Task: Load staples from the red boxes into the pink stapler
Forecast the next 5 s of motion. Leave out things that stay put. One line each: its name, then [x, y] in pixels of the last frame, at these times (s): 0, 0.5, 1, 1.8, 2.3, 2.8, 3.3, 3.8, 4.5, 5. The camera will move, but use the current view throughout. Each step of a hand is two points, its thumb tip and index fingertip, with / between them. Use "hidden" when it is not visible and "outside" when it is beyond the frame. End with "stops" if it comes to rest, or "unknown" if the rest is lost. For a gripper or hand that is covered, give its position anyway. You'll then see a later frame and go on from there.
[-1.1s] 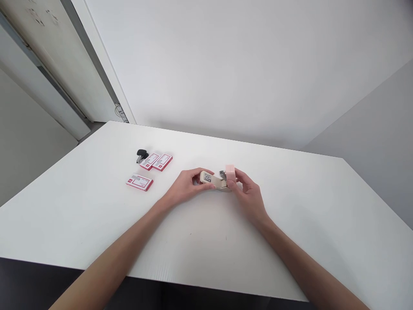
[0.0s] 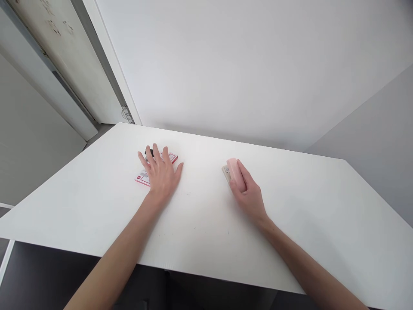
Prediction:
pink stapler: [235, 175] [233, 175] [232, 175] [230, 178] [229, 178] [228, 179] [229, 178] [229, 179] [229, 179] [225, 181]
red and white staple box: [156, 159] [171, 161] [188, 165] [205, 179] [212, 186] stops
red and white staple box: [169, 160] [182, 166] [193, 174] [211, 190] [219, 200] [218, 201] [217, 192] [207, 184] [212, 184] [213, 184]
left hand: [181, 163]/[169, 149] [188, 168]/[187, 157] [201, 174]/[193, 162] [215, 207]/[221, 182] [219, 215]/[223, 187] [221, 213]/[222, 196] [222, 199]/[220, 187] [220, 190]/[208, 173] [220, 195]/[214, 173] [219, 194]/[213, 175]
right hand: [233, 181]/[239, 161] [229, 182]/[234, 163] [229, 182]/[234, 164] [233, 176]/[233, 167] [232, 177]/[232, 169] [231, 178]/[232, 169] [232, 178]/[232, 170] [232, 177]/[232, 170] [232, 177]/[231, 171] [228, 180]/[227, 172]

